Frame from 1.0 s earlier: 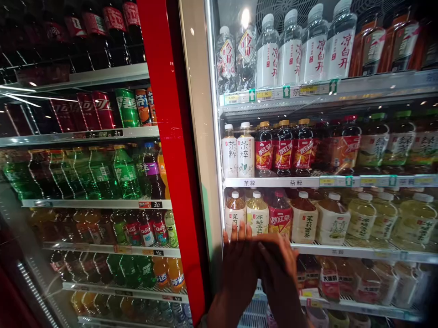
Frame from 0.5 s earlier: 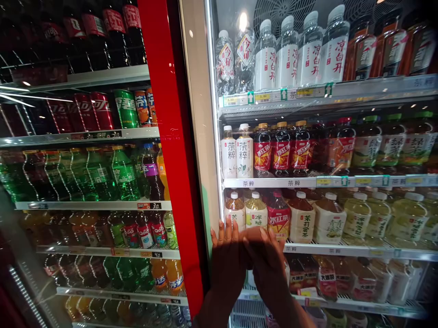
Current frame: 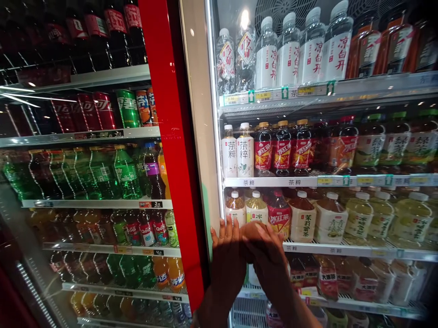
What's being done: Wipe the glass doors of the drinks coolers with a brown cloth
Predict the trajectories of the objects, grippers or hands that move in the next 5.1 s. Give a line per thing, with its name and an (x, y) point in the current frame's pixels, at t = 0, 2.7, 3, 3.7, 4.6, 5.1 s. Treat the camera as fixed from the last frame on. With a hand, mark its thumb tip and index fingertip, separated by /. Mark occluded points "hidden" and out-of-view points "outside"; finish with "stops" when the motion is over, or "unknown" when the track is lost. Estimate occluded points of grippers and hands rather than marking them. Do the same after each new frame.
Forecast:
brown cloth: (252, 239) hidden (265, 246) hidden (319, 263) (325, 269)
left hand: (236, 240)/(235, 220) (228, 268)/(235, 245) (239, 265)/(241, 244) (263, 265)/(264, 245) (295, 269)/(297, 247) (311, 278)/(308, 254)

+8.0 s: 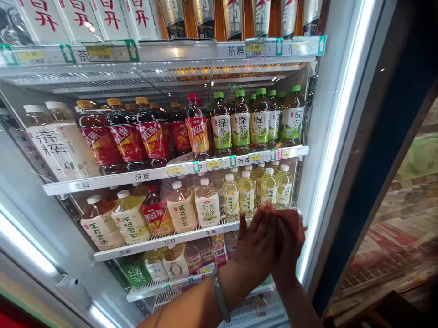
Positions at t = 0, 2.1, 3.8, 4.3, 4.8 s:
brown cloth: (287, 226) (256, 252) hidden hidden (218, 311)
left hand: (271, 235)/(274, 212) (218, 281)/(223, 257) (199, 295)/(203, 278) (213, 296)/(212, 283) (214, 294)/(212, 283)
right hand: (283, 225)/(284, 214) (250, 266)/(252, 247) unknown

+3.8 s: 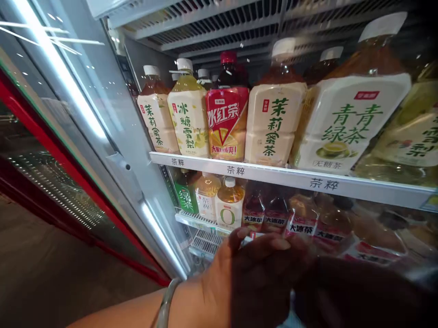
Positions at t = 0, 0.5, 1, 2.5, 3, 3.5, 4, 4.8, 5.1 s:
brown cloth: hidden hidden outside (247, 275) (206, 249) (179, 249) (159, 239) (231, 291) (253, 286)
left hand: (280, 280)/(307, 257) (301, 295)/(323, 279) (299, 290)/(321, 279) (235, 264)/(237, 243) (207, 252)/(209, 228) (179, 239)/(167, 220) (166, 234)/(152, 214) (222, 269)/(216, 253) (251, 277)/(243, 252)

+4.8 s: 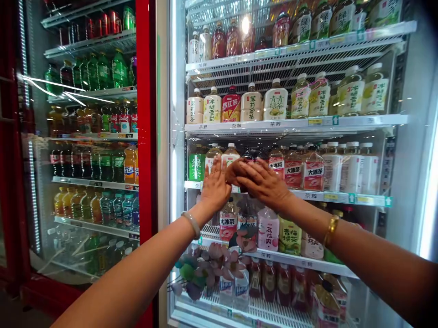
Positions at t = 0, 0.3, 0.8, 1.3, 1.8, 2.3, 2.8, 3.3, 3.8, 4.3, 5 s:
brown cloth: (236, 170) (248, 159) (281, 154) (296, 163) (334, 163) (351, 171) (370, 184) (378, 194) (383, 207) (378, 211) (401, 225)
left hand: (228, 180)/(226, 158) (247, 178)/(241, 157) (276, 175)/(273, 153) (290, 182)/(288, 156) (325, 188)/(318, 166) (342, 199)/(334, 175) (358, 206)/(348, 182) (370, 215)/(359, 192) (375, 230)/(369, 209) (379, 239)/(374, 221) (391, 251)/(375, 218)
right hand: (246, 183)/(235, 176) (257, 176)/(248, 167) (289, 175)/(281, 162) (308, 183)/(299, 169) (339, 187)/(337, 168) (359, 194)/(360, 175) (374, 205)/(370, 185) (387, 218)/(376, 194) (390, 233)/(381, 207) (393, 238)/(379, 213) (418, 255)/(396, 225)

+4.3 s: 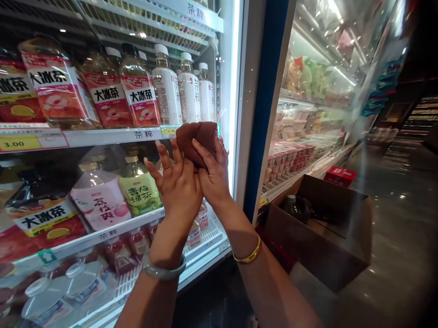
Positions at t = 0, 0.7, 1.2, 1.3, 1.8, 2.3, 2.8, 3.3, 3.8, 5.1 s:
brown cloth: (196, 142) (213, 152) (212, 151) (208, 147) (208, 147) (219, 167) (218, 171) (214, 172) (207, 180) (209, 188)
left hand: (196, 171)/(196, 154) (205, 178)/(194, 151) (209, 179)/(194, 151) (209, 179)/(194, 152) (212, 185)/(201, 159) (208, 194)/(197, 168) (207, 197)/(199, 173) (203, 199)/(197, 176) (205, 202)/(196, 180) (203, 213)/(197, 193)
right hand: (206, 165)/(195, 145) (222, 173)/(210, 153) (219, 170)/(209, 151) (215, 170)/(205, 149) (215, 168)/(208, 148) (221, 186)/(218, 162) (225, 190)/(216, 173) (223, 191)/(215, 176) (218, 198)/(210, 186) (218, 204)/(212, 195)

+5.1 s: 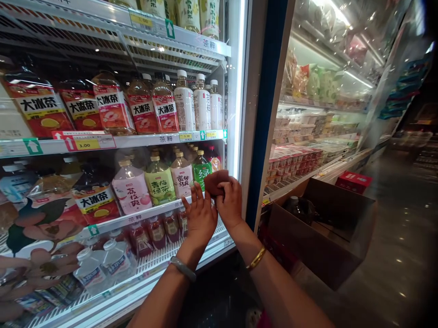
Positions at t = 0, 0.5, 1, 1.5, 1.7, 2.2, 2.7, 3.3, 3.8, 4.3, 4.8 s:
brown cloth: (216, 183) (215, 190) (218, 192) (207, 194) (217, 184) (210, 187) (193, 186) (166, 200) (158, 201) (147, 206) (124, 210)
left hand: (210, 204)/(206, 187) (212, 210)/(209, 195) (213, 205)/(209, 190) (199, 202)/(193, 184) (196, 200)/(189, 182) (187, 202)/(179, 185) (173, 205)/(163, 187) (163, 213)/(155, 195) (156, 215)/(152, 198) (144, 216)/(133, 197) (128, 219)/(108, 196)
right hand: (223, 197)/(219, 189) (223, 201)/(218, 195) (224, 203)/(221, 197) (214, 204)/(211, 195) (221, 195)/(218, 186) (214, 198)/(210, 189) (201, 200)/(194, 190) (177, 212)/(168, 204) (175, 214)/(164, 204) (158, 216)/(152, 208) (133, 220)/(132, 212)

